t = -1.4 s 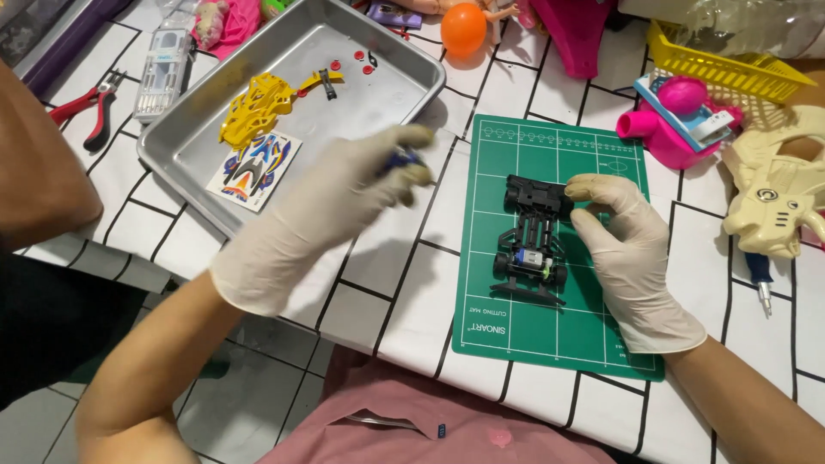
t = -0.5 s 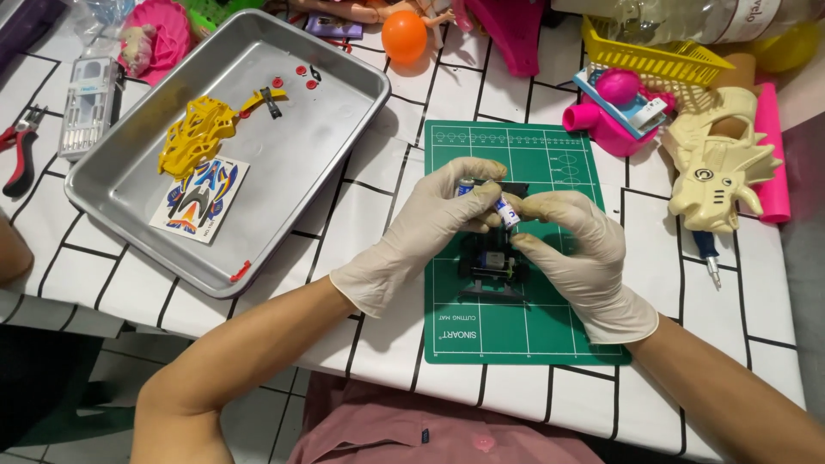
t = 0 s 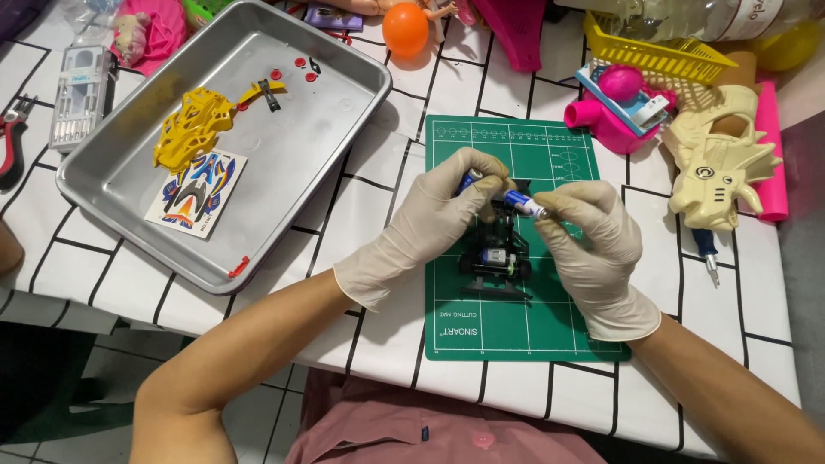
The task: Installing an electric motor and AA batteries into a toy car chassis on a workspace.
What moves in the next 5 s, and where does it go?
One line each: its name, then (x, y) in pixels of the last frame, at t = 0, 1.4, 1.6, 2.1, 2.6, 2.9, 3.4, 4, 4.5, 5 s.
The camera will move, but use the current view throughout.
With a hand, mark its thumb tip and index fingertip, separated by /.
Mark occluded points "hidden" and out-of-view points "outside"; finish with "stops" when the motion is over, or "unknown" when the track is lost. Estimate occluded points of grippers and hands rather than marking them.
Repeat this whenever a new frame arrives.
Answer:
blue and white AA battery: (523, 204) hidden hidden (501, 229) (497, 227) (499, 223) (496, 220) stops
blue and white AA battery: (468, 180) hidden hidden hidden hidden hidden hidden (474, 201) (465, 202) (457, 201)
left hand: (502, 178)/(506, 173) (479, 201)/(488, 186) (480, 204)/(489, 190) (474, 206)/(480, 197) (471, 209)/(485, 194) (471, 208)/(484, 194) (483, 240)/(479, 203) (491, 269)/(490, 240) (493, 271)/(493, 248) (492, 275)/(483, 233)
right hand: (533, 210)/(542, 196) (506, 223)/(511, 207) (507, 232)/(508, 219) (507, 248)/(503, 218) (506, 249)/(500, 224) (511, 242)/(504, 218) (508, 235)/(505, 227) (511, 231)/(507, 228) (510, 236)/(508, 236) (504, 235)/(503, 236)

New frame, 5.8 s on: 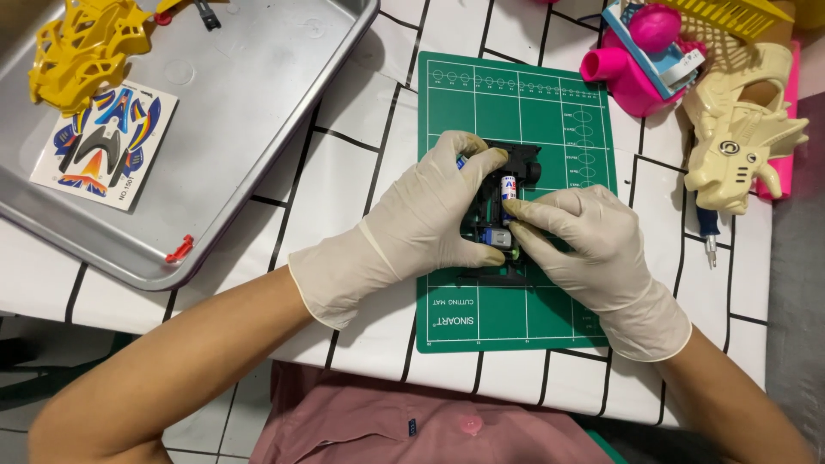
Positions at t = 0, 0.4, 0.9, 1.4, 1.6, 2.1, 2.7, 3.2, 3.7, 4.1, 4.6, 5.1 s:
blue and white AA battery: (462, 162) (461, 163) (460, 160) (444, 135) (447, 142) (450, 145) (458, 140) (483, 151) (501, 171) (510, 186) (503, 201) (496, 197)
left hand: (500, 265)/(502, 154) (500, 263)/(503, 156) (499, 263)/(502, 153) (474, 182)/(489, 136) (470, 193)/(486, 145) (476, 196)/(485, 147) (451, 155)/(498, 105) (498, 151)/(499, 116) (507, 167)/(498, 135) (520, 185)/(506, 152) (482, 254)/(485, 200) (477, 271)/(473, 209)
right hand: (513, 218)/(513, 204) (512, 218)/(515, 206) (518, 218)/(512, 207) (525, 206)/(519, 189) (516, 204)/(502, 172) (510, 207)/(495, 175) (576, 167)/(563, 147) (579, 179)/(567, 164) (515, 208)/(536, 193) (516, 212)/(518, 204) (512, 214)/(516, 207) (498, 217)/(502, 216)

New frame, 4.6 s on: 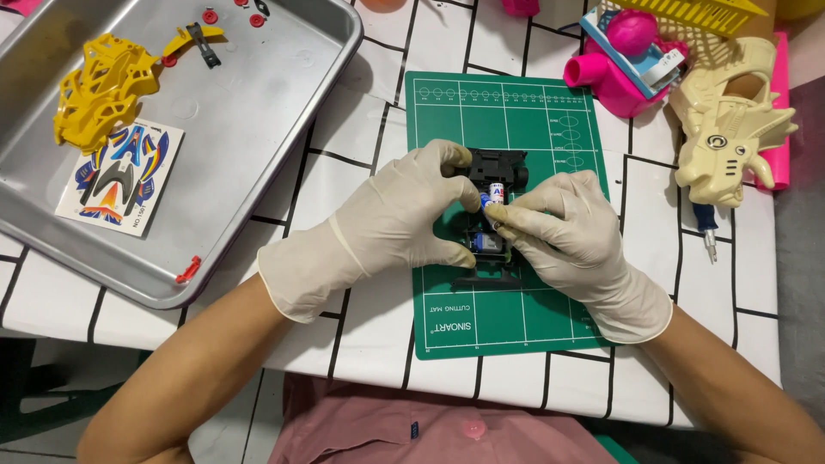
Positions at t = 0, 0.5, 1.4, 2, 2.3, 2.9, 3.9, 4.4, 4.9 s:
black toy car chassis: (489, 219) (486, 220) (483, 218) (481, 217) (483, 217) (483, 219) (502, 217) (512, 208) (514, 211)
blue and white AA battery: (496, 200) (496, 200) (496, 200) (496, 200) (496, 200) (496, 200) (511, 208) (520, 205) (525, 209)
blue and white AA battery: (487, 206) (481, 203) (479, 201) (477, 200) (477, 201) (479, 203) (496, 206) (503, 202) (505, 206)
left hand: (472, 258)/(471, 206) (468, 275)/(461, 215) (468, 279)/(460, 231) (468, 278)/(466, 229) (471, 280)/(456, 242) (469, 277)/(461, 233) (501, 209)/(483, 153) (513, 209)/(496, 128) (537, 228)/(530, 192)
right hand: (496, 217)/(498, 211) (484, 221)/(486, 220) (487, 227)/(488, 217) (486, 223)/(486, 216) (484, 222)/(484, 212) (496, 225)/(485, 214) (517, 260)/(492, 234) (522, 246)/(502, 233) (533, 234)/(520, 245)

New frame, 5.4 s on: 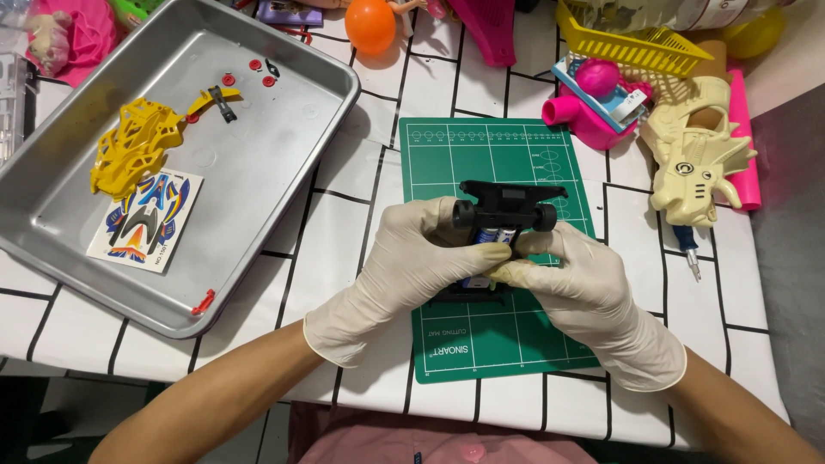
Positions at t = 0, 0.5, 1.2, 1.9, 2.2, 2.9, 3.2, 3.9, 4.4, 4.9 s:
black toy car chassis: (490, 242) (486, 233) (437, 195) (410, 229) (412, 225) (413, 212) (431, 219) (479, 239) (484, 247) (484, 247)
blue and white AA battery: (504, 240) (498, 231) (447, 185) (425, 231) (426, 227) (428, 204) (441, 207) (489, 232) (495, 242) (495, 243)
blue and white AA battery: (486, 238) (481, 229) (427, 187) (404, 237) (406, 234) (405, 208) (422, 207) (471, 230) (478, 239) (478, 240)
yellow plastic spoiler: (213, 97) (213, 97) (213, 97) (202, 93) (220, 88) (230, 87) stops
dark gray plastic clip: (222, 104) (222, 104) (222, 104) (224, 91) (230, 88) (243, 83) stops
left hand: (512, 257)/(500, 234) (513, 253)/(504, 227) (452, 202)/(456, 181) (428, 254)/(407, 212) (429, 254)/(408, 212) (436, 224)/(426, 198) (454, 225)/(449, 204) (506, 250)/(494, 233) (514, 266)/(504, 248) (513, 266)/(504, 252)
right hand: (507, 259)/(500, 272) (509, 253)/(507, 256) (510, 105)/(482, 90) (209, 109)/(192, 90) (215, 101)/(188, 82) (211, 110)/(199, 108) (333, 94)/(298, 54) (497, 207)/(497, 181) (498, 219)/(498, 199) (503, 225)/(499, 203)

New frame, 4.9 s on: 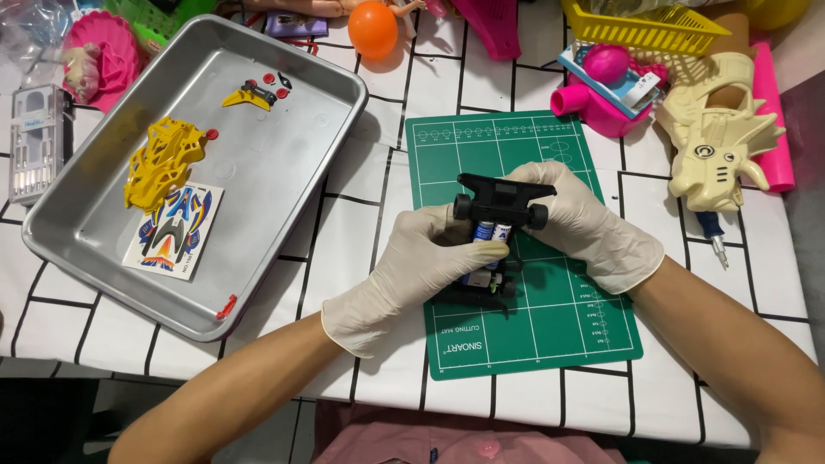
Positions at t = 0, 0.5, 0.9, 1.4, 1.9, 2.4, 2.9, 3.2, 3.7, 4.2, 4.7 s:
black toy car chassis: (490, 240) (490, 242) (495, 253) (494, 256) (497, 269) (496, 261) (495, 255) (480, 231) (438, 190) (466, 227) (475, 240)
blue and white AA battery: (500, 236) (501, 238) (508, 247) (507, 252) (512, 268) (510, 257) (509, 251) (491, 224) (447, 185) (479, 217) (486, 228)
blue and white AA battery: (483, 233) (483, 236) (491, 245) (490, 250) (495, 263) (492, 253) (490, 249) (475, 223) (432, 183) (464, 217) (473, 227)
left hand: (517, 257)/(507, 244) (516, 260)/(506, 245) (518, 276)/(511, 254) (517, 280)/(512, 261) (520, 292)/(516, 272) (523, 288)/(517, 265) (525, 281)/(514, 260) (513, 245)/(498, 235) (472, 187)/(455, 184) (488, 229)/(475, 223) (488, 245)/(479, 243)
right hand: (509, 217)/(504, 195) (505, 221)/(501, 200) (505, 233)/(501, 206) (514, 238)/(505, 220) (520, 246)/(520, 232) (514, 230)/(512, 217) (512, 234)/(507, 217) (500, 205)/(499, 183) (506, 192)/(489, 178) (482, 210)/(476, 184) (491, 207)/(492, 193)

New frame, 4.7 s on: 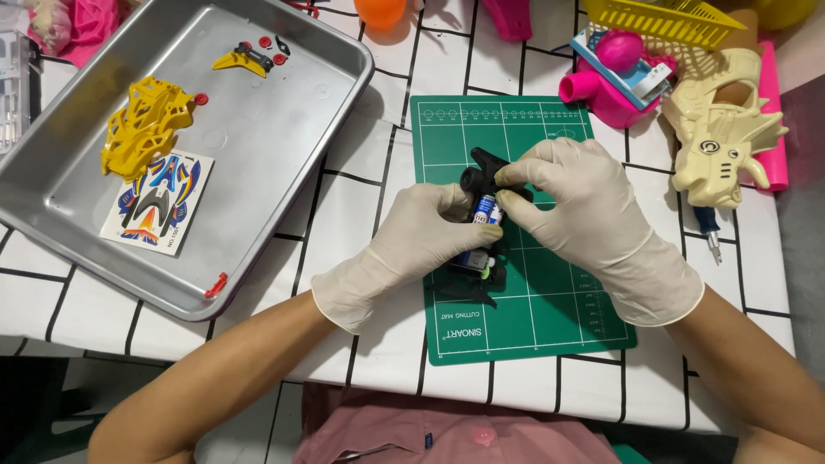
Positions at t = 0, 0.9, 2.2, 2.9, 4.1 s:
black toy car chassis: (483, 226) (485, 208) (482, 206) (469, 181) (481, 241)
blue and white AA battery: (495, 214) hidden (540, 191) hidden hidden
blue and white AA battery: (482, 213) (485, 210) (490, 206) (545, 193) hidden
left hand: (498, 231)/(488, 229) (484, 201)/(495, 198) (476, 195)/(486, 182) (455, 171)/(466, 165) (486, 228)/(493, 198)
right hand: (501, 193)/(503, 178) (499, 198)/(501, 184) (489, 204)/(511, 194) (537, 206)/(524, 190) (491, 198)/(493, 190)

